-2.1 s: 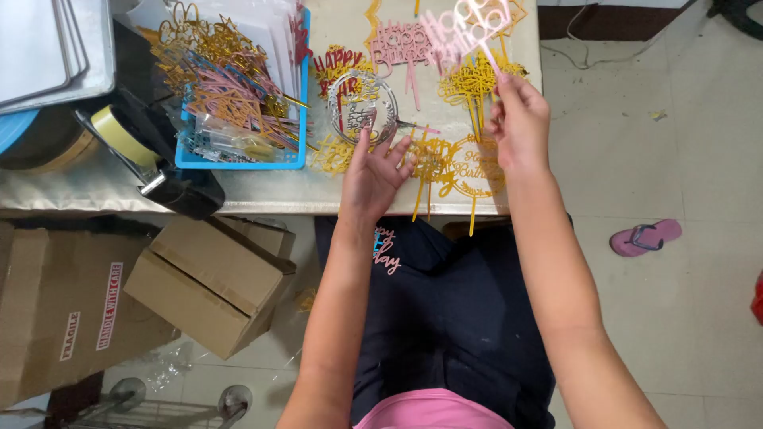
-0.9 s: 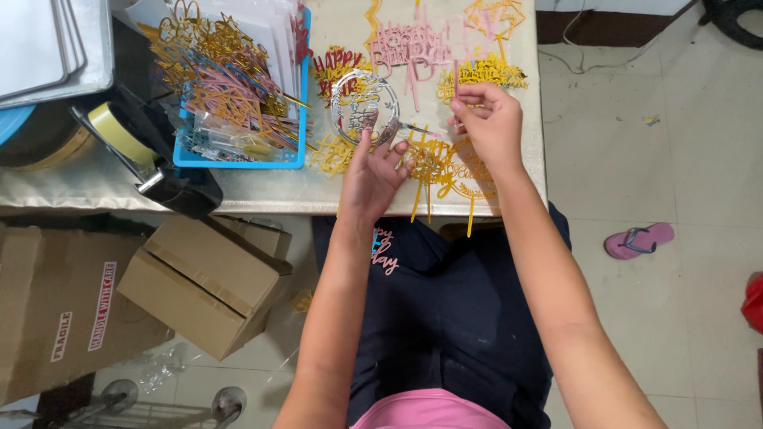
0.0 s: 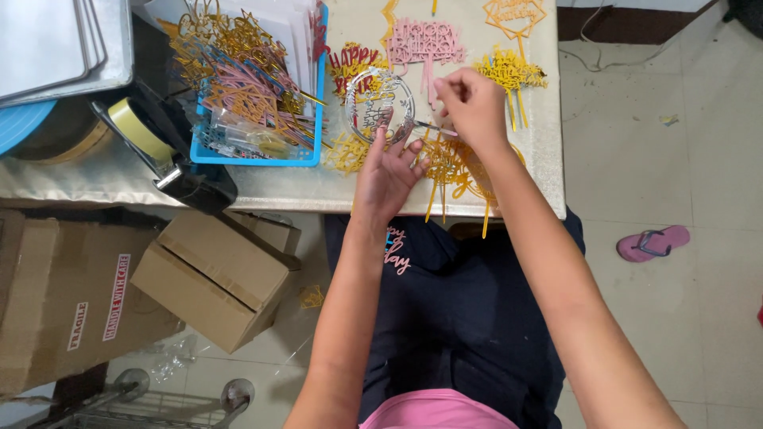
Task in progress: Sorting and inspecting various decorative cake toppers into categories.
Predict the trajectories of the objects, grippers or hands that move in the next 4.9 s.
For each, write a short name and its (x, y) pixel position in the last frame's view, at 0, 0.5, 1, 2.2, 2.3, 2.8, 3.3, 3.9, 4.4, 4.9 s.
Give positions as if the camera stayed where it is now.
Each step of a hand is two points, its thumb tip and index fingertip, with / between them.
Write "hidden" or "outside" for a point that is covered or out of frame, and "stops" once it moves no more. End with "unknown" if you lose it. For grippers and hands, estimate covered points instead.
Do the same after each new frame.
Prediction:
round silver-backed gold topper: (379, 105) (384, 103) (511, 29) (425, 100) (429, 101) (424, 98) (517, 112) (499, 171) (534, 166) (526, 172)
round gold Happy Birthday topper: (483, 175) (483, 175) (483, 175) (483, 175) (483, 175) (483, 175) (483, 175) (483, 175) (524, 165) (519, 170)
small gold script topper: (440, 160) (441, 164) (442, 164) (438, 162) (439, 162) (436, 162) (426, 167) (427, 176) (425, 174) (421, 178)
left hand: (378, 129)/(394, 111) (378, 127)/(399, 119) (411, 150)/(398, 112) (394, 135)/(403, 114) (395, 137)/(403, 115) (424, 157)/(407, 113) (405, 147)/(384, 109) (410, 152)/(390, 114) (408, 152)/(390, 114) (402, 151)/(386, 115)
right hand: (437, 84)/(441, 89) (447, 126)/(442, 126) (489, 114)/(492, 110) (436, 174)/(439, 165) (439, 174)/(439, 166) (437, 172)/(438, 166) (514, 191)/(519, 174) (494, 225)/(473, 233) (524, 217)/(489, 233) (416, 233)/(408, 224)

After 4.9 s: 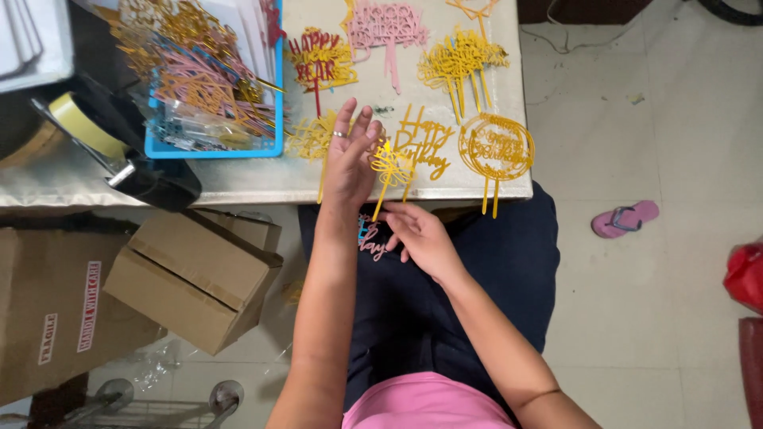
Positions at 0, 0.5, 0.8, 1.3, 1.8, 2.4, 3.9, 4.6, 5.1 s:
small gold script topper: (391, 163) (407, 143) (429, 19) (457, 57) (462, 64) stops
blue-backed orange geometric toppers: hidden hidden hidden hidden hidden hidden hidden (121, 102) (400, 159)
left hand: (371, 137)/(354, 102) (364, 129)/(358, 99) (363, 128)/(355, 97) (361, 127)/(356, 95) (360, 142)/(360, 115) (258, 105)/(250, 85) (180, 98)/(147, 49) (128, 133)/(141, 127) (361, 177)/(373, 174)
right hand: (391, 220)/(384, 212) (407, 197)/(405, 198) (466, 79)/(461, 89) (471, 91)/(473, 86) (402, 160)/(411, 163) (410, 257)/(410, 254) (413, 246)/(412, 245) (412, 245)/(411, 244) (415, 251)/(408, 226)

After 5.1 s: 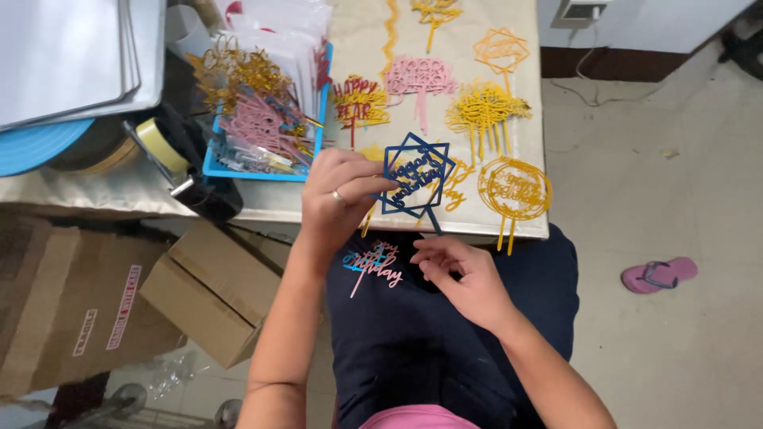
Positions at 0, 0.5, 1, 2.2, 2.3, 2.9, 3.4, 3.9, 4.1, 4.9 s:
blue-backed orange geometric toppers: (416, 175) (420, 168) (426, 154) (421, 184) (421, 185) (424, 187) (498, 67) (490, 48) stops
left hand: (381, 190)/(392, 186) (385, 175)/(391, 165) (398, 193)/(404, 152) (423, 211)/(420, 202) (421, 211)/(418, 199) (404, 206)/(414, 205) (350, 200)/(303, 175) (343, 210)/(302, 186) (348, 210)/(311, 184) (250, 124)/(236, 89)
right hand: (425, 264)/(419, 241) (439, 241)/(446, 233) (466, 221)/(473, 212) (425, 255)/(430, 249) (427, 254)/(430, 247) (428, 251)/(429, 244) (512, 125)/(513, 121) (498, 84)/(501, 80) (498, 81)/(505, 81) (564, 54)/(560, 59)

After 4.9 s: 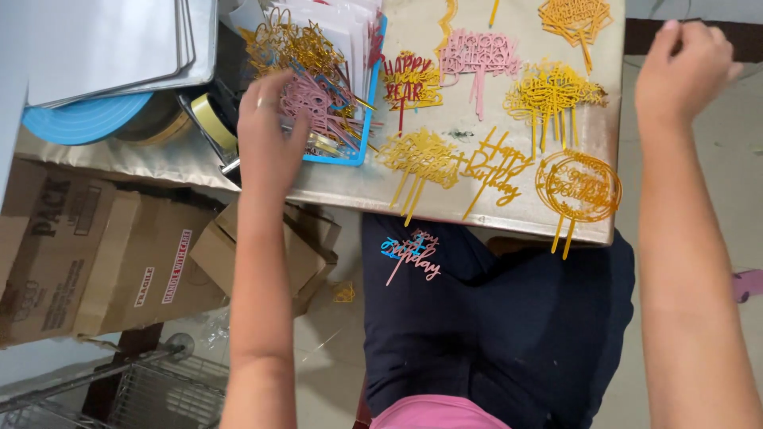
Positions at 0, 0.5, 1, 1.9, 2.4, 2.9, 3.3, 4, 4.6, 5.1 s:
bunch of pink block-letter toppers: (310, 105) (310, 105) (310, 105) (312, 104) (317, 106) (322, 114) (288, 93) (438, 116) (505, 135) (506, 154)
left hand: (301, 111)/(289, 75) (307, 108)/(309, 85) (304, 120)/(294, 95) (312, 95)/(314, 76) (302, 92)/(304, 76) (302, 105)/(310, 92) (256, 83)/(255, 66) (430, 127)/(446, 91) (487, 190)/(496, 178) (490, 185)/(470, 148)
right hand: (676, 36)/(669, 42) (703, 148)/(684, 150) (643, 205)/(626, 206) (630, 207)/(615, 209) (686, 201)/(675, 199) (360, 182)/(360, 159) (362, 181)/(370, 154) (461, 166)/(443, 170) (527, 195)/(502, 200) (513, 210)/(502, 220)

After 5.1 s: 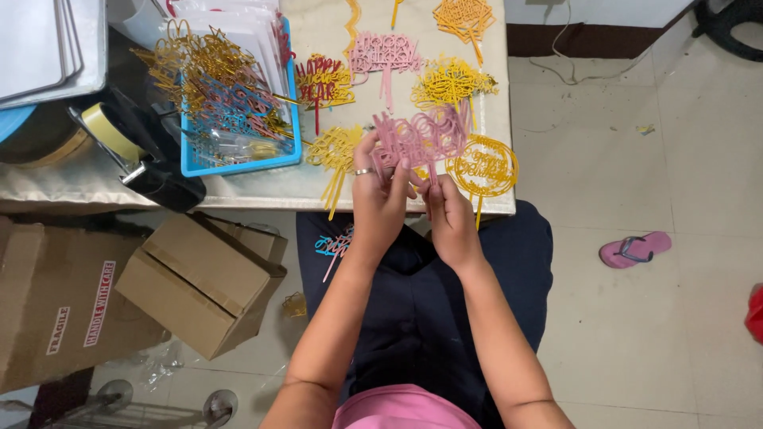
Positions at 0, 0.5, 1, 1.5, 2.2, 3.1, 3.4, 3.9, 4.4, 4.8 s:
bunch of pink block-letter toppers: (421, 137) (408, 144) (386, 236) (396, 32) (380, 48) (386, 34) (384, 41) (382, 41) (373, 45) (373, 45)
left hand: (407, 164)/(383, 131) (382, 159)/(380, 152) (378, 220)/(375, 206) (205, 187)/(189, 182) (345, 171)/(344, 162) (294, 225)/(293, 216) (292, 224)/(292, 215) (284, 222)/(283, 211) (206, 117)/(186, 93) (234, 119)/(208, 94)
right hand: (432, 186)/(426, 198) (444, 198)/(417, 203) (400, 287)/(398, 285) (415, 106)/(418, 101) (393, 139)/(385, 141) (397, 73)/(398, 68) (387, 71)/(390, 66) (387, 76)/(395, 79) (403, 121)/(408, 108) (470, 153)/(466, 148)

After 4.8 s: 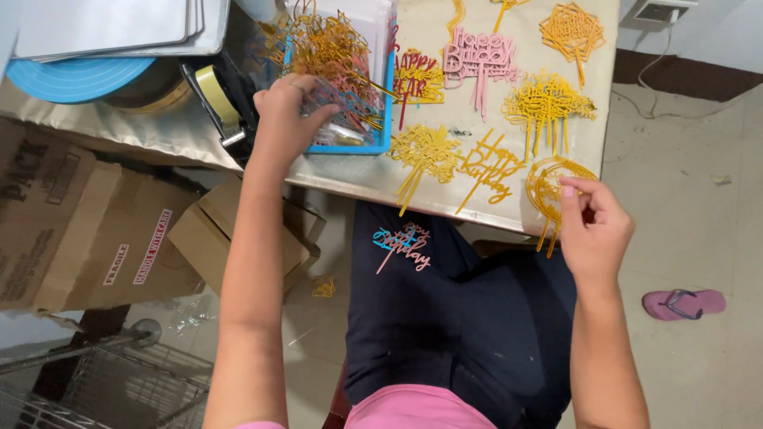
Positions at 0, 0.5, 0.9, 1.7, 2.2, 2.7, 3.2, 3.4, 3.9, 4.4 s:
bunch of blue-backed pink script toppers: (336, 98) (336, 98) (336, 98) (336, 108) (311, 22) (453, 148) (504, 143) (509, 142) (566, 141) (482, 154)
pink Happy Birthday topper: hidden hidden hidden hidden (300, 20) (420, 155) (467, 160) (465, 162) (467, 147) (466, 158)
left hand: (334, 112)/(318, 84) (330, 105)/(319, 77) (324, 93)/(320, 71) (333, 121)/(337, 94) (306, 42)/(318, 21) (428, 154)/(452, 148) (452, 150)/(478, 126) (470, 167)/(476, 153) (461, 157)/(467, 138) (477, 168)/(466, 130)
right hand: (568, 189)/(564, 183) (563, 225)/(557, 218) (556, 249)/(550, 241) (558, 265)/(552, 257) (561, 266)/(556, 259) (502, 201)/(513, 169) (511, 181)/(502, 180) (518, 178)/(512, 175) (578, 179)/(577, 172) (498, 188)/(504, 167)

